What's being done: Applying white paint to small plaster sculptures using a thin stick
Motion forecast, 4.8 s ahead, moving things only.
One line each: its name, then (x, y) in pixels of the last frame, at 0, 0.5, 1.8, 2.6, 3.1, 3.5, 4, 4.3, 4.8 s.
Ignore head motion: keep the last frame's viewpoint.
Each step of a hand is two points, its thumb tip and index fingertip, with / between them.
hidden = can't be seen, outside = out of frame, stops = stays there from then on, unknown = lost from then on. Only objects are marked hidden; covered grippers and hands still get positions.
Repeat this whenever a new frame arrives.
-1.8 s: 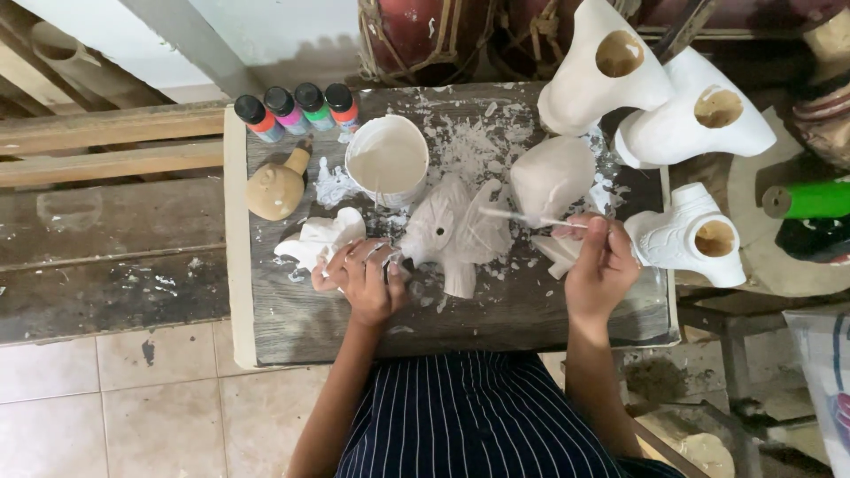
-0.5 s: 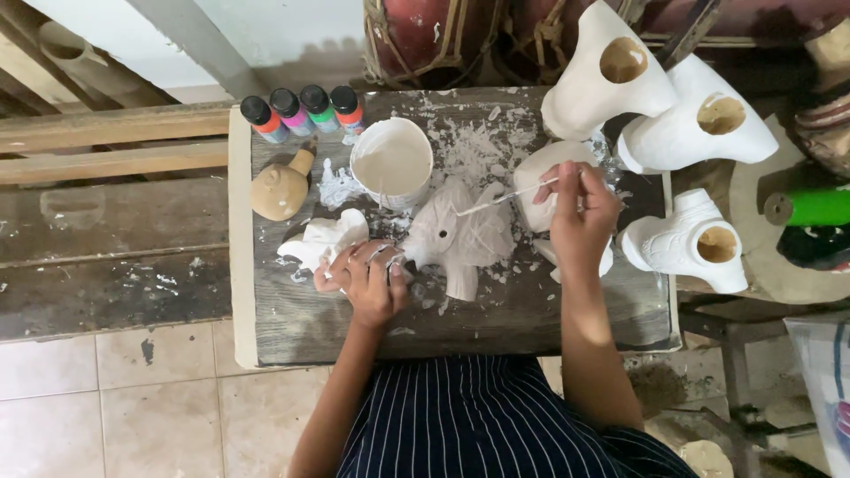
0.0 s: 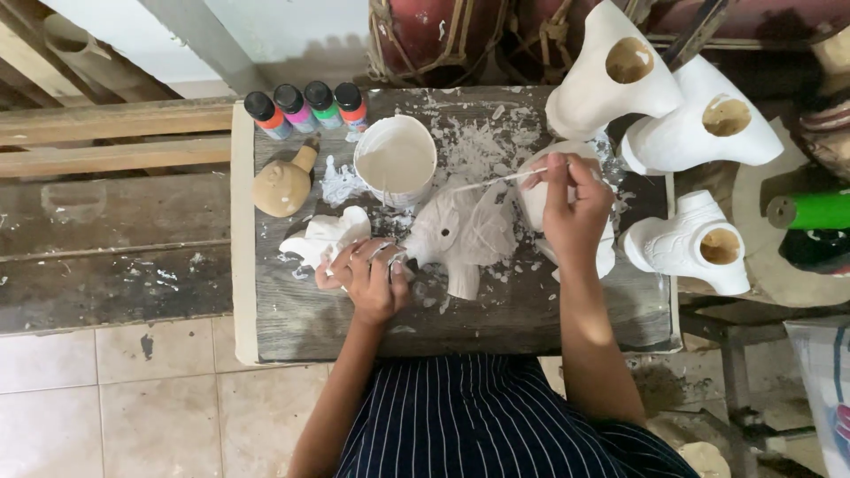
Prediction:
thin paint-covered brush stick: (505, 178) (501, 171) (483, 219) (477, 239) (463, 250) (478, 282) (474, 293) stops
left hand: (402, 266)/(400, 251) (398, 264)/(396, 252) (385, 272)/(387, 247) stops
right hand: (553, 154)/(533, 172) (545, 152)/(522, 171) (502, 204)/(490, 220) (495, 226)/(484, 242) (495, 231)/(480, 244) (495, 276)/(485, 282) (492, 295)/(483, 298) stops

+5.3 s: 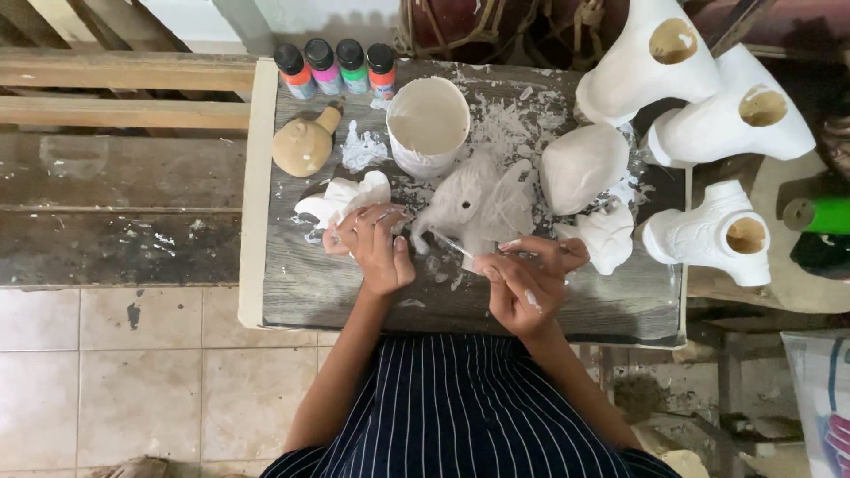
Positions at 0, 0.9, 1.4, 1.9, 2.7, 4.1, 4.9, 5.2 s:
thin paint-covered brush stick: (462, 251) (453, 248) (454, 248) (467, 248) (441, 119) (554, 207) (564, 209) (563, 204)
right hand: (485, 267)/(476, 263) (474, 266)/(462, 263) (472, 270)/(465, 262) (494, 255)/(478, 255) (444, 104)/(443, 112) (623, 211)/(591, 219) (626, 226)/(603, 223) (628, 221)/(602, 218)

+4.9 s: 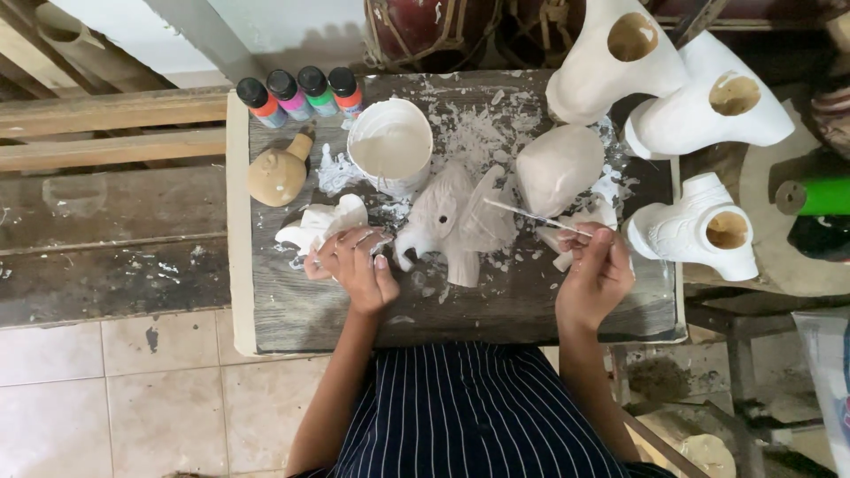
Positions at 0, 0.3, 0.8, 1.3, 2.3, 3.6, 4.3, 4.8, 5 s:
thin paint-covered brush stick: (541, 219) (538, 214) (526, 230) (531, 210) (529, 244) (550, 233) (526, 228) (532, 204) (530, 211)
right hand: (604, 232)/(581, 230) (605, 228)/(579, 226) (591, 225)/(562, 230) (594, 223)/(569, 218) (596, 232)/(573, 241) (622, 231)/(594, 233) (596, 216)/(568, 222) (601, 210)/(573, 209) (596, 209)/(568, 216)

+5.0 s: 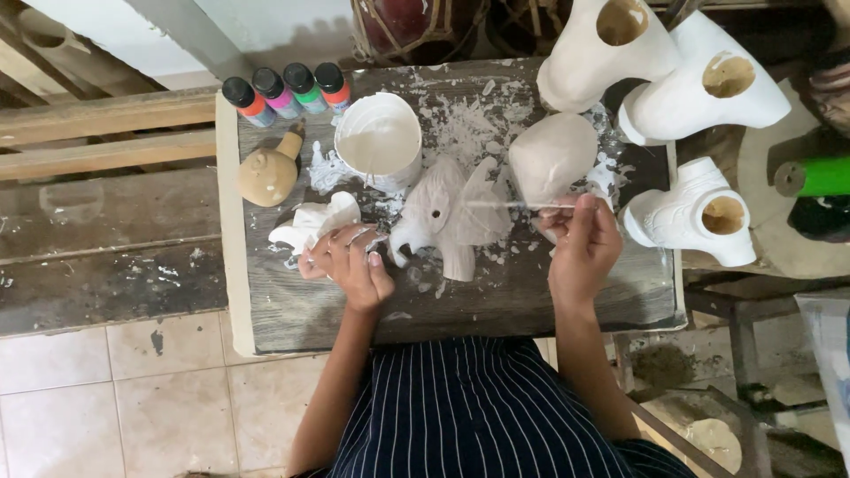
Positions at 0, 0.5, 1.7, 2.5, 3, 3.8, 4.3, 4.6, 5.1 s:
thin paint-covered brush stick: (523, 203) (521, 206) (504, 189) (496, 185) (492, 203) (485, 199) (485, 175) (476, 181) (480, 173)
right hand: (590, 198)/(562, 206) (587, 189)/(562, 201) (562, 176)/(537, 184) (558, 173)/(529, 182) (549, 178)/(522, 190) (536, 170)/(512, 185) (530, 151)/(506, 167) (520, 145)/(498, 168) (527, 141)/(503, 161)

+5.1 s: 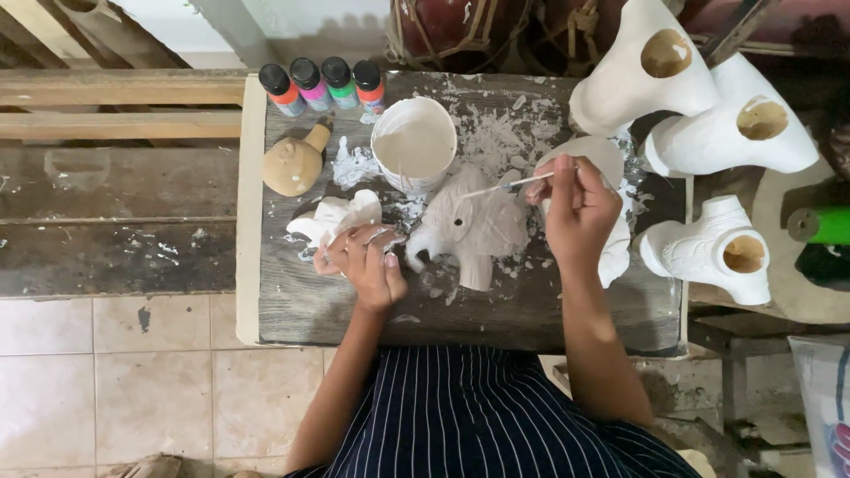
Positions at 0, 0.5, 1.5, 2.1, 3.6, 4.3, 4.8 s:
thin paint-covered brush stick: (511, 185) (496, 186) (495, 214) (501, 232) (508, 255) (528, 250) (532, 266)
right hand: (563, 158)/(535, 175) (544, 157)/(519, 176) (538, 176)/(516, 199) (521, 198)/(512, 225) (529, 224)/(524, 248) (582, 233)/(556, 248) (594, 243)/(564, 256)

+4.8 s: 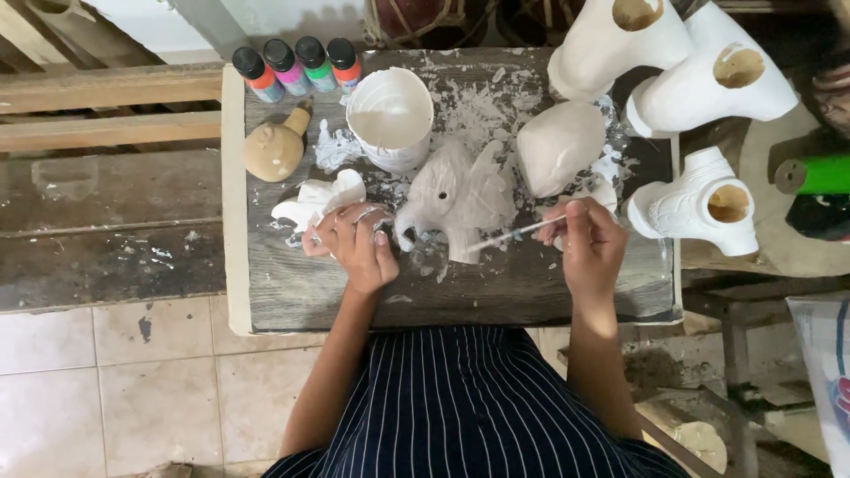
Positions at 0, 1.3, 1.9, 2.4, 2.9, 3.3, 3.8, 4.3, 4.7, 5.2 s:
thin paint-covered brush stick: (518, 232) (517, 247) (528, 237) (530, 247) (531, 245) (541, 204) (390, 117) stops
left hand: (383, 236)/(385, 215) (382, 236)/(385, 215) (386, 235)/(389, 212) (387, 236)/(389, 213) (385, 236)/(388, 214) (378, 237)/(380, 212) (418, 273)/(382, 255) (454, 274)/(415, 243) (454, 269)/(419, 238) (445, 275)/(443, 277)
right hand: (578, 203)/(549, 220) (578, 214)/(556, 229) (596, 214)/(570, 225) (591, 214)/(565, 229) (589, 213)/(565, 230) (617, 192)/(597, 198) (467, 86)/(461, 65) (472, 126)/(457, 134) (460, 128)/(456, 131) (514, 149)/(459, 139)

